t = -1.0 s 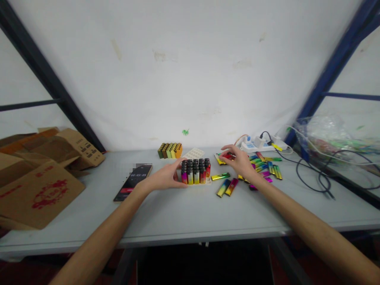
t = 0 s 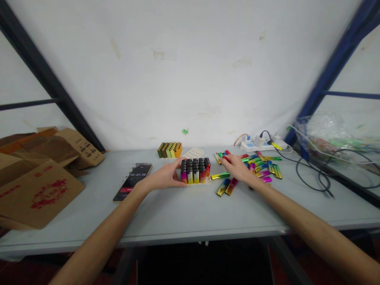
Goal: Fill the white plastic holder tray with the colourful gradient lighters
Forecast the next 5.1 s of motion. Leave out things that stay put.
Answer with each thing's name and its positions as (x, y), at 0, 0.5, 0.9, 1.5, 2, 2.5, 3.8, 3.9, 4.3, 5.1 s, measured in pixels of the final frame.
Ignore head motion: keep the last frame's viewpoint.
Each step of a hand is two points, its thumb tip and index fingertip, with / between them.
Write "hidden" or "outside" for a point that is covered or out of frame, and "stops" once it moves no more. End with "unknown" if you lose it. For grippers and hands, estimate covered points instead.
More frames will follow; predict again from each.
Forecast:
red-gold gradient lighter: (226, 158) (224, 160) (218, 161) (210, 171) stops
green-gold gradient lighter: (220, 176) (220, 176) (220, 176) (220, 176) (220, 176) (217, 177) (222, 163) (221, 163) (225, 153) (228, 155)
right hand: (218, 158)/(228, 166) (215, 160)/(225, 166) (213, 163)/(218, 167) (208, 170)/(215, 174) (208, 173)/(211, 173) (211, 175)/(216, 175) (218, 160)/(217, 159) (217, 161)/(218, 164) (220, 154)/(226, 160) (220, 154)/(223, 158)

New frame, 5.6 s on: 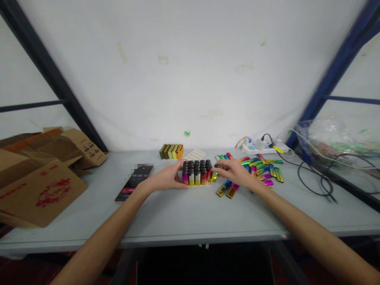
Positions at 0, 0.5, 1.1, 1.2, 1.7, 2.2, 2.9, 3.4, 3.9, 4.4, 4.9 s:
left hand: (188, 188)/(190, 163) (188, 188)/(190, 163) (189, 188)/(190, 164) (188, 188)/(190, 164) (188, 188)/(190, 160) (194, 187)/(190, 151) (214, 180)/(210, 165) (211, 178)/(209, 165) (211, 179)/(208, 163) (210, 181)/(211, 157) (213, 180)/(206, 156)
right hand: (213, 170)/(218, 173) (209, 175)/(217, 178) (208, 177)/(215, 178) (208, 176)/(216, 178) (206, 179)/(216, 181) (217, 162)/(221, 171) (218, 160)/(221, 169) (219, 160)/(222, 168) (217, 162)/(220, 169) stops

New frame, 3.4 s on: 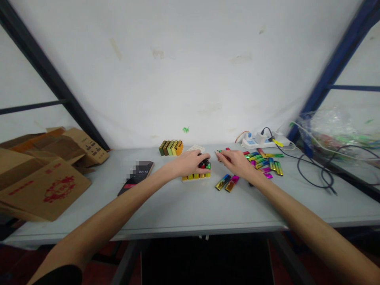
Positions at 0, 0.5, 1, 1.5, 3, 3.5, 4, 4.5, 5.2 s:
white holder tray filled with gradient lighters: (197, 169) (196, 170) (196, 170) (197, 169) (187, 169) (179, 166) (176, 158) (185, 148) (196, 152)
white plastic holder tray, mostly empty: (197, 149) (197, 149) (197, 149) (197, 149) (197, 149) (196, 153) (203, 163) (195, 175) (194, 179)
green-gold gradient lighter: (208, 168) (208, 169) (208, 169) (209, 169) (198, 166) (190, 164) hidden hidden (206, 152)
red-gold gradient lighter: hidden hidden hidden hidden hidden hidden (188, 167) (180, 168) (180, 168)
left hand: (210, 174)/(209, 161) (211, 175)/(208, 159) (209, 177)/(210, 154) (212, 176)/(205, 152) (200, 171)/(189, 159) (192, 166)/(182, 157) (190, 156)/(179, 150) (198, 146)/(187, 140) (210, 153)/(200, 143)
right hand: (218, 155)/(221, 164) (216, 157)/(220, 165) (217, 158)/(221, 166) (216, 158)/(222, 166) (214, 160)/(218, 166) (196, 163)/(193, 157) (204, 171)/(200, 168) (199, 187)/(197, 187) (198, 189)/(195, 189)

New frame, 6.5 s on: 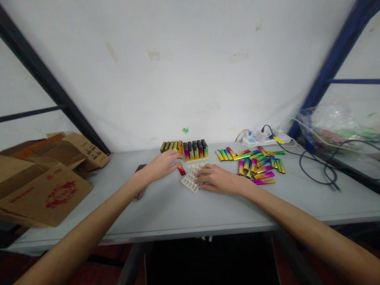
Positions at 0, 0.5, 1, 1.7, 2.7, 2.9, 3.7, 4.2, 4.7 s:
white plastic holder tray, mostly empty: (195, 177) (196, 173) (200, 177) (199, 174) (203, 170) (204, 171) (208, 176) (207, 175) (205, 172)
red-gold gradient lighter: (181, 169) (180, 166) (197, 170) (213, 159) (221, 154) (219, 152) (196, 163) (194, 165) (189, 160)
left hand: (181, 163)/(183, 160) (181, 168)/(185, 166) (205, 173)/(200, 174) (199, 179)/(197, 172) (195, 181)/(192, 165) (195, 182)/(192, 167) (204, 190)/(199, 172) (203, 189)/(199, 170) (198, 183)/(194, 168)
right hand: (200, 189)/(196, 186) (203, 181)/(197, 177) (202, 169)/(203, 169) (210, 153)/(211, 158) (219, 150)/(224, 158) (218, 145)/(218, 158) (202, 162)/(202, 157) (199, 165)/(197, 161) (214, 160)/(213, 162)

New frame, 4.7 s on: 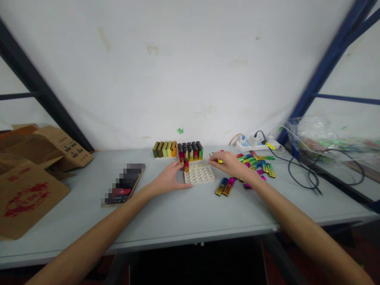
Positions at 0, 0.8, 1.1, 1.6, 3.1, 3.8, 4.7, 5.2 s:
blue-gold gradient lighter: (221, 187) (215, 174) (213, 175) (205, 185) (211, 168) (207, 162) (195, 168) (184, 166)
left hand: (192, 186)/(188, 170) (186, 183)/(182, 168) (186, 183)/(183, 168) (187, 184)/(184, 168) (187, 184)/(185, 168) (195, 189)/(191, 170) (200, 189)/(195, 173) (188, 183)/(186, 166)
right hand: (209, 162)/(207, 164) (218, 178)/(217, 173) (213, 170)/(214, 168) (204, 192)/(202, 186) (203, 170)/(210, 176) (201, 164)/(208, 171) (194, 171)/(197, 170) (236, 181)/(230, 176)

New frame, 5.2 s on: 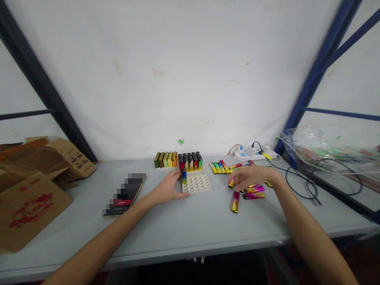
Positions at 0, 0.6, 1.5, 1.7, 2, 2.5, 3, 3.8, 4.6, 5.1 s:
magenta-gold gradient lighter: (235, 202) (219, 185) (208, 173) (206, 174) (213, 171) (215, 172) (208, 170) (193, 182) (185, 180) (185, 180)
left hand: (188, 194)/(186, 177) (189, 194)/(186, 177) (190, 194)/(188, 173) (190, 194)/(187, 174) (189, 194)/(188, 174) (189, 194)/(187, 174) (191, 194)/(187, 176) (199, 199)/(193, 182) (190, 195)/(186, 175) (189, 194)/(184, 176)
right hand: (235, 191)/(229, 187) (225, 189)/(223, 184) (208, 169)/(206, 170) (205, 171)/(206, 174) (205, 169)/(214, 180) (208, 172)/(216, 178) (204, 171)/(207, 177) (192, 181)/(195, 183) (217, 165)/(217, 163) (218, 169)/(216, 167)

